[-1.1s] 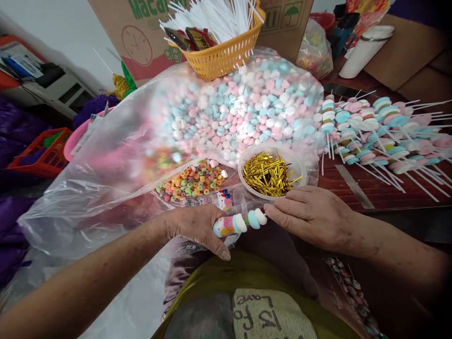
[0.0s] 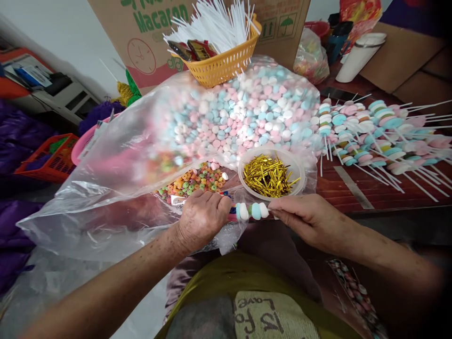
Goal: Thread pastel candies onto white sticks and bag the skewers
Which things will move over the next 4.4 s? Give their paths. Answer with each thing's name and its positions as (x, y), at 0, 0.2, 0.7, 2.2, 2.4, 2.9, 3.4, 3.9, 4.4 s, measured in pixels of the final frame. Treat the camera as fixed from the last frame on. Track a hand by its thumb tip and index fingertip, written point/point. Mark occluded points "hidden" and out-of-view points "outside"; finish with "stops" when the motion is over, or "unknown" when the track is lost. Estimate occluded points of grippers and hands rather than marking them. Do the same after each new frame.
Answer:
pastel candy skewer: (239, 212) (235, 214) (234, 226) (237, 218) (236, 227) (236, 216) (233, 229) (234, 228) (225, 237)
clear printed candy wrapper: (215, 209) (225, 218) (217, 229) (222, 225) (220, 233) (223, 219) (216, 232) (218, 231) (209, 249)
left hand: (235, 214)/(222, 211) (248, 232)/(230, 211) (226, 260)/(231, 236) (222, 242)/(223, 234) (220, 265)/(213, 251) (234, 238)/(232, 217) (229, 260)/(227, 246) (231, 246)/(228, 237) (257, 253)/(250, 234)
right hand: (275, 212)/(272, 220) (273, 210)/(269, 214) (274, 221)/(264, 219) (271, 209)/(276, 218) (276, 214)/(269, 214) (275, 213)/(274, 220) (276, 220)/(266, 220) (277, 219)/(266, 220) (254, 225)/(252, 229)

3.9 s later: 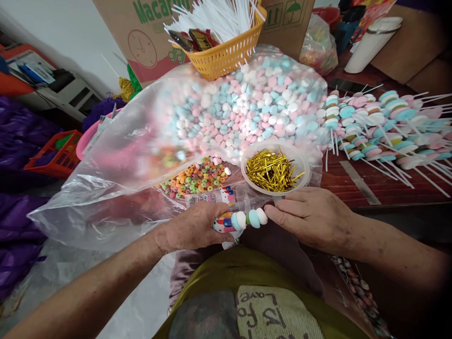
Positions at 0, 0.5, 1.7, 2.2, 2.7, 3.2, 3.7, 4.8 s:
pastel candy skewer: (237, 221) (227, 230) (227, 224) (223, 229) (214, 238) (219, 234) (208, 239) (223, 214)
clear printed candy wrapper: (220, 224) (212, 242) (223, 225) (221, 231) (212, 240) (219, 236) (207, 241) (222, 216)
left hand: (233, 239)/(230, 230) (260, 247)/(253, 228) (239, 248)/(235, 236) (248, 237)/(246, 223) (217, 233)/(221, 245) (223, 220)/(226, 227) (220, 218)/(224, 229) (230, 196)/(229, 201)
right hand: (280, 213)/(269, 214) (257, 219)/(255, 223) (258, 220)/(258, 223) (248, 216)/(249, 225) (243, 210)/(250, 219) (226, 219)/(233, 222) (234, 203)/(234, 209) (267, 165)/(269, 171)

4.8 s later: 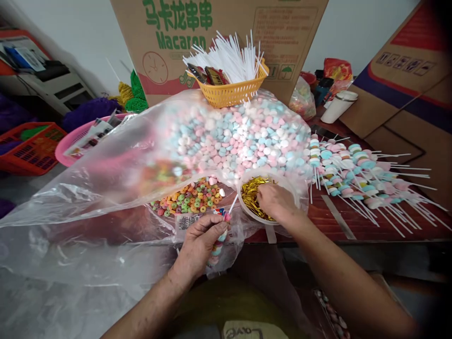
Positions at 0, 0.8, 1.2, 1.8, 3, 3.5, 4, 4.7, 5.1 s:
pastel candy skewer: (218, 240) (218, 243) (226, 236) (227, 226) (226, 274) (215, 220) (185, 228) (284, 276) hidden
clear printed candy wrapper: (218, 243) (218, 246) (225, 240) (227, 230) (225, 278) (215, 222) (186, 224) (284, 276) hidden
gold twist tie: hidden hidden (264, 180) (266, 203) (238, 244) (222, 206) (175, 265) hidden hidden
left hand: (228, 221)/(225, 225) (222, 225)/(222, 227) (233, 216)/(233, 214) (236, 207)/(233, 208) (240, 249)/(241, 249) (206, 222)/(198, 205) unknown
right hand: (262, 191)/(263, 198) (267, 197)/(269, 202) (271, 184)/(268, 187) (263, 209)/(264, 218) (239, 251)/(232, 263) (221, 222)/(224, 236) (184, 258)/(195, 271) (273, 284)/(265, 272) (335, 304)/(333, 291)

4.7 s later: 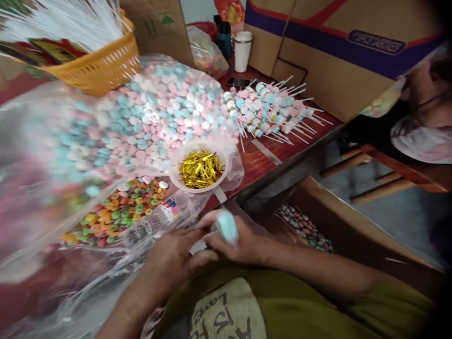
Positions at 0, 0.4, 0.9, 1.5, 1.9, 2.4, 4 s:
pastel candy skewer: (231, 105) (231, 105) (231, 105) (231, 105) (232, 107) (204, 169) (193, 212)
clear printed candy wrapper: (154, 222) (154, 222) (146, 223) (172, 190) (168, 184) (150, 199) (170, 234)
left hand: (189, 237)/(189, 234) (156, 210)/(154, 215) (132, 217)/(141, 204) (174, 192)/(172, 181) (151, 192)/(159, 187) (127, 207)/(136, 199) (176, 245)/(179, 223)
right hand: (216, 241)/(212, 233) (279, 219)/(277, 211) (147, 207)/(148, 214) (173, 175)/(188, 187) (234, 121)/(236, 127) (239, 152)/(222, 155) (220, 186)/(221, 193)

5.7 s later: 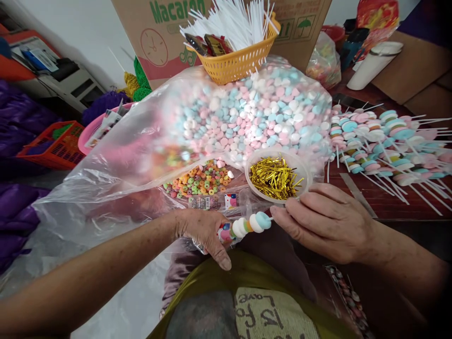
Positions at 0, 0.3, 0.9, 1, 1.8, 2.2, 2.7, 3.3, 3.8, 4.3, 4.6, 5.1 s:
pastel candy skewer: (242, 227) (239, 221) (239, 214) (240, 215) (231, 209) (223, 227) (226, 221) (226, 238) (220, 250) (223, 253) (225, 242) (219, 239)
clear printed candy wrapper: (218, 238) (219, 226) (223, 217) (224, 217) (226, 210) (219, 230) (225, 222) (225, 240) (219, 253) (222, 255) (225, 245) (219, 241)
left hand: (230, 272)/(221, 247) (236, 253)/(232, 238) (240, 237)/(232, 220) (241, 234)/(232, 217) (230, 224)/(231, 214) (246, 243)/(242, 230) (232, 219)/(239, 186) (232, 218)/(234, 234) (224, 219)/(231, 224) (227, 231)/(233, 235) (228, 224)/(229, 230) (222, 216)/(225, 219)

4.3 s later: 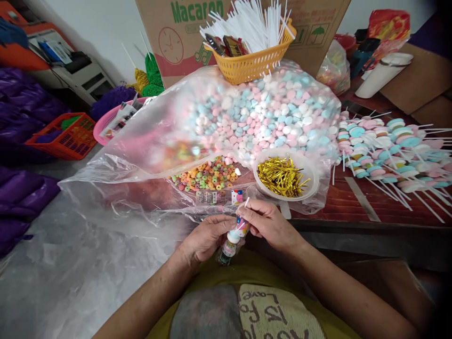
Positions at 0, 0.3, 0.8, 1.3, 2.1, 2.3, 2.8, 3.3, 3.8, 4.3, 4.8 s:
pastel candy skewer: (232, 243) (234, 233) (227, 230) (223, 229) (228, 213) (232, 215) (236, 206) (236, 216) (230, 226) (212, 195) (213, 202)
clear printed candy wrapper: (231, 245) (233, 235) (227, 232) (221, 231) (227, 214) (232, 217) (235, 209) (235, 219) (229, 228) (212, 195) (213, 202)
gold twist tie: hidden hidden hidden hidden hidden hidden (269, 183) (245, 192) (239, 196) (258, 205) (274, 214)
left hand: (236, 222)/(241, 228) (237, 217)/(237, 223) (232, 208)/(233, 212) (237, 220)/(234, 230) (241, 203)/(244, 206) (244, 196)/(244, 197) (247, 185)/(245, 184) (247, 193)/(249, 202) (242, 198)/(244, 194) (183, 174)/(208, 180) (198, 200)/(210, 191)
right hand: (240, 208)/(247, 222) (242, 203)/(247, 216) (230, 218)/(237, 226) (244, 205)/(239, 207) (285, 172)/(285, 182) (285, 167)/(283, 172) (270, 176)/(256, 173) (248, 196)/(238, 170) (240, 200)/(245, 215) (217, 201)/(216, 211) (199, 203)/(214, 215)

